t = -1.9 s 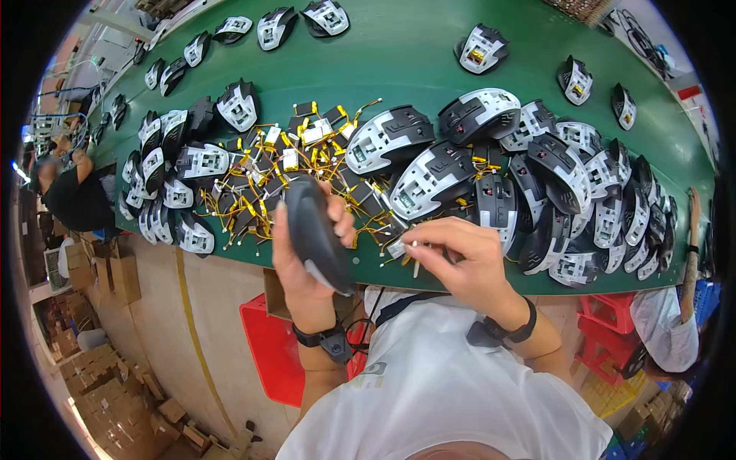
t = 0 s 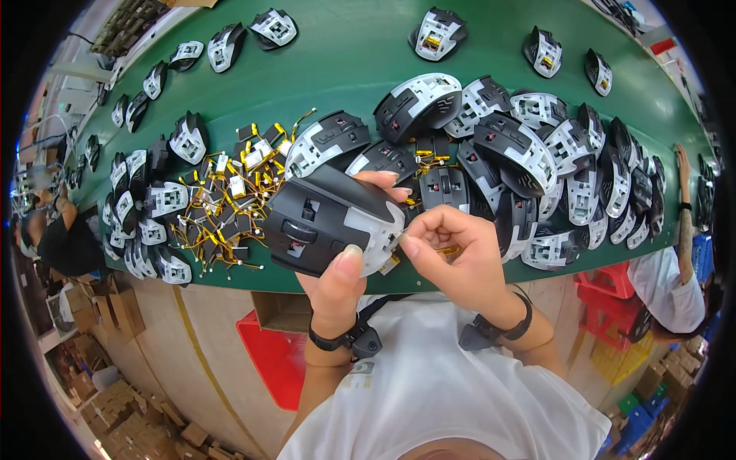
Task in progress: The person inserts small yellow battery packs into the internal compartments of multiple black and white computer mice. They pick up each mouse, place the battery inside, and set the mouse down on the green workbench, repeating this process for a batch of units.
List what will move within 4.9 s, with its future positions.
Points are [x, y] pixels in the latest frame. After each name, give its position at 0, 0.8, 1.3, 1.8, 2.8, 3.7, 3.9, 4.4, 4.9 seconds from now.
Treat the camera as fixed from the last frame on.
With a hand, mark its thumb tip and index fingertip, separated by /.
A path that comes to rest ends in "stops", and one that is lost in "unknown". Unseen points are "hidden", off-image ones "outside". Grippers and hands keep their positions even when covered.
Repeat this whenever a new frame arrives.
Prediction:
black and white computer mouse: [336, 223] [341, 222] [352, 222] [337, 219] [341, 228] stops
small yellow battery pack with wires: [449, 250] [444, 249] [438, 243] [440, 253] [438, 246] stops
left hand: [361, 255]/[351, 169] [372, 252]/[357, 173] [395, 243]/[341, 170] [366, 244]/[361, 173] [377, 254]/[356, 175] [373, 246]/[348, 172] [370, 249]/[346, 172] [369, 247]/[343, 175] [376, 250]/[341, 173]
right hand: [405, 246]/[409, 245] [403, 246]/[409, 245] [398, 237]/[410, 238] [398, 244]/[400, 226] [395, 246]/[404, 245] stops

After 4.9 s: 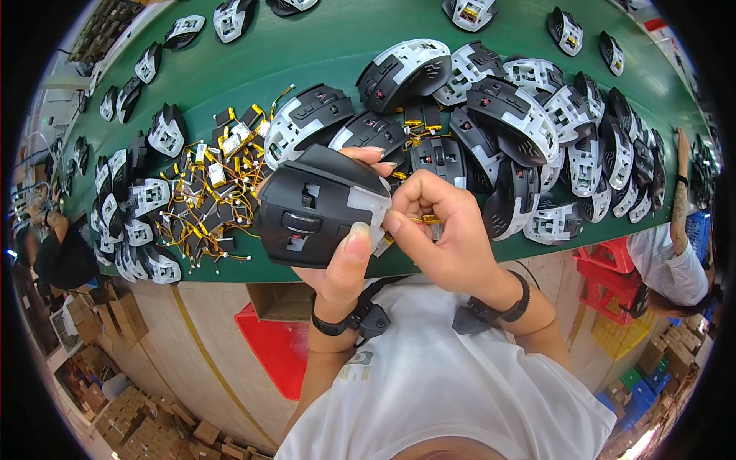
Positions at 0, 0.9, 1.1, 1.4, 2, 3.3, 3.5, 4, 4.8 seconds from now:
black and white computer mouse: [323, 209] [310, 211] [311, 220] [313, 222] [329, 176] [309, 179] [310, 176] [325, 179] [338, 188]
small yellow battery pack with wires: [431, 223] hidden hidden hidden [445, 202] [426, 198] [394, 213] [400, 202] [410, 211]
left hand: [364, 231]/[321, 147] [338, 237]/[328, 153] [352, 242]/[322, 159] [347, 251]/[307, 152] [308, 190]/[354, 132] [287, 197]/[336, 125] [295, 200]/[330, 123] [328, 200]/[343, 126] [345, 209]/[362, 132]
right hand: [389, 221]/[399, 219] [386, 218]/[371, 219] [379, 221]/[367, 223] [377, 224]/[365, 217] [449, 207]/[438, 155] [441, 198]/[403, 196] [401, 211]/[390, 205] [401, 203]/[415, 188] [416, 227]/[421, 209]

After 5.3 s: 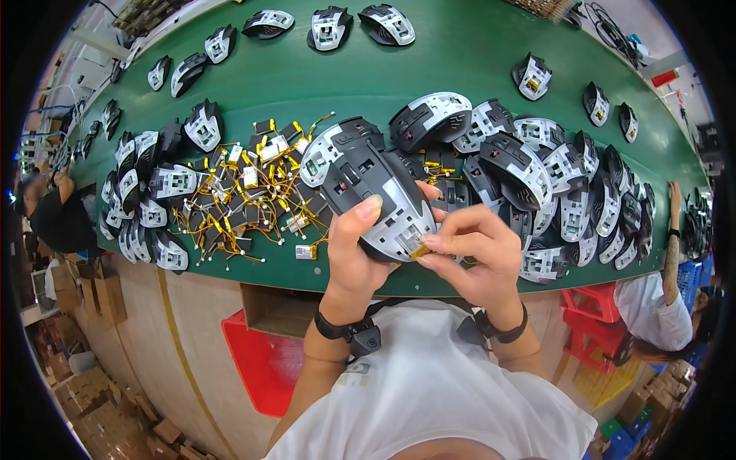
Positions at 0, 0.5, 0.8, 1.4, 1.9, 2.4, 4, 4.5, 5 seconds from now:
black and white computer mouse: [377, 201] [370, 197] [371, 198] [359, 203] [377, 197] [514, 60] [481, 49] stops
black and white computer mouse: [388, 24] [388, 24] [388, 24] [388, 24] [388, 24] [388, 24] [197, 177] [310, 221] [335, 212]
small yellow battery pack with wires: [415, 244] [410, 231] [412, 230] [403, 228] [411, 229] [499, 78] [503, 63] stops
small yellow battery pack with wires: hidden hidden hidden hidden hidden hidden hidden [368, 241] [383, 265]
left hand: [363, 201]/[409, 172] [358, 197]/[400, 167] [358, 202]/[392, 162] [342, 209]/[381, 161] [360, 194]/[399, 160] [513, 50]/[491, 36] [154, 198]/[192, 135] [297, 238]/[303, 190] [326, 230]/[303, 186]
right hand: [420, 259]/[429, 236] [425, 242]/[437, 229] [428, 234]/[436, 221] [417, 252]/[411, 234] [444, 248]/[434, 227] [505, 263]/[507, 248] [360, 273]/[358, 266] [385, 234]/[387, 226] [406, 246]/[405, 242]

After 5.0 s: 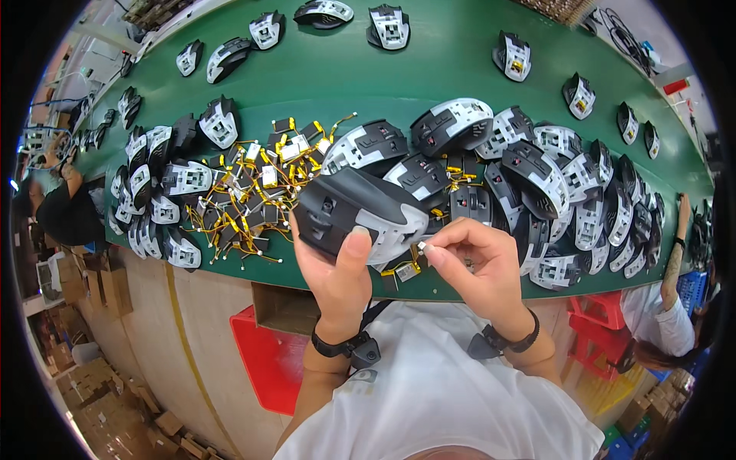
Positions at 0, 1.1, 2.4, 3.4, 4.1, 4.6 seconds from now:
black and white computer mouse: [360, 216] [373, 233] [367, 249] [371, 239] [365, 240] [366, 221]
small yellow battery pack with wires: [407, 270] [415, 269] hidden hidden hidden [468, 279]
left hand: [354, 235]/[328, 188] [408, 253]/[335, 205] [390, 292]/[325, 220] [392, 269]/[328, 208] [381, 274]/[328, 205] [345, 235]/[337, 192]
right hand: [431, 252]/[428, 248] [426, 241]/[437, 236] [428, 248]/[430, 232] [428, 248]/[415, 231] [418, 261]/[413, 245] [453, 295]/[451, 255]

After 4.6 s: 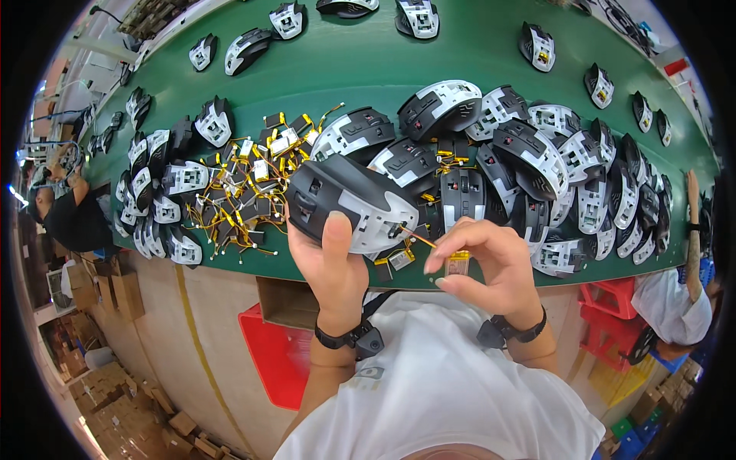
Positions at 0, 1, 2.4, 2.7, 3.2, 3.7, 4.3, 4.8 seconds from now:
black and white computer mouse: [350, 207] [383, 185] [373, 186] [377, 199] [394, 198] [388, 179] [379, 177] [379, 175]
small yellow battery pack with wires: [458, 264] [439, 228] [432, 204] [435, 213] [433, 237] [424, 213] [424, 201] [421, 203]
left hand: [325, 221]/[322, 180] [363, 180]/[370, 156] [357, 199]/[349, 167] [390, 220]/[342, 180] [388, 204]/[375, 169] [380, 179]/[374, 156] [367, 189]/[359, 160] [347, 188]/[359, 159]
right hand: [443, 282]/[438, 240] [446, 228]/[429, 182] [437, 222]/[443, 196] [435, 226]/[442, 202] [443, 247]/[460, 220] [440, 232]/[449, 217] [434, 205]/[449, 196] [429, 234]/[427, 211]

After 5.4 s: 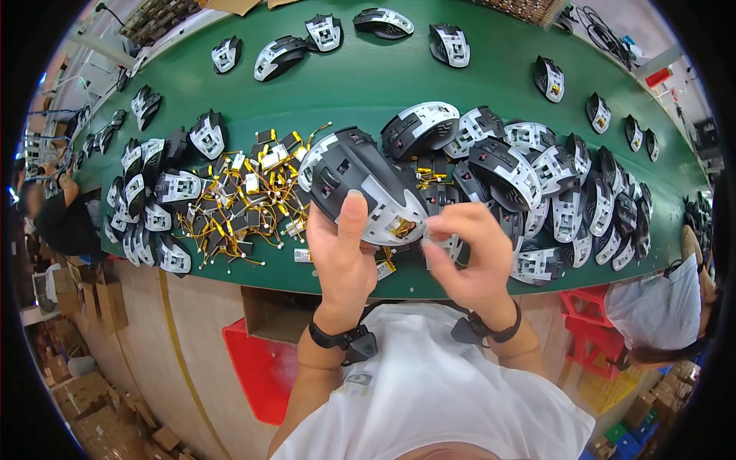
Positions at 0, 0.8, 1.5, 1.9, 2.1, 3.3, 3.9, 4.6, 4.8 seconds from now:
black and white computer mouse: [368, 192] [493, 61] [524, 68] stops
black and white computer mouse: [450, 45] [461, 51] [465, 53] [473, 10] [351, 35] [330, 264] [336, 236] [346, 211] [341, 217]
small yellow battery pack with wires: [403, 228] [505, 76] [525, 74] stops
small yellow battery pack with wires: hidden hidden hidden hidden hidden [385, 269] [403, 271] [423, 272] [421, 257]
left hand: [342, 198]/[352, 173] [512, 49]/[482, 33] [478, 61]/[454, 32] [483, 20]/outside [330, 6]/outside [312, 264]/[323, 220] [326, 246]/[312, 199] [351, 236]/[337, 187] [355, 242]/[327, 193]
right hand: [429, 246]/[431, 220] [485, 259]/[481, 254] [487, 259]/[493, 241] [475, 264]/[484, 254] [450, 271]/[450, 262] [403, 259]/[402, 247] [400, 264]/[397, 251] [409, 239]/[411, 228] [407, 239]/[410, 230]

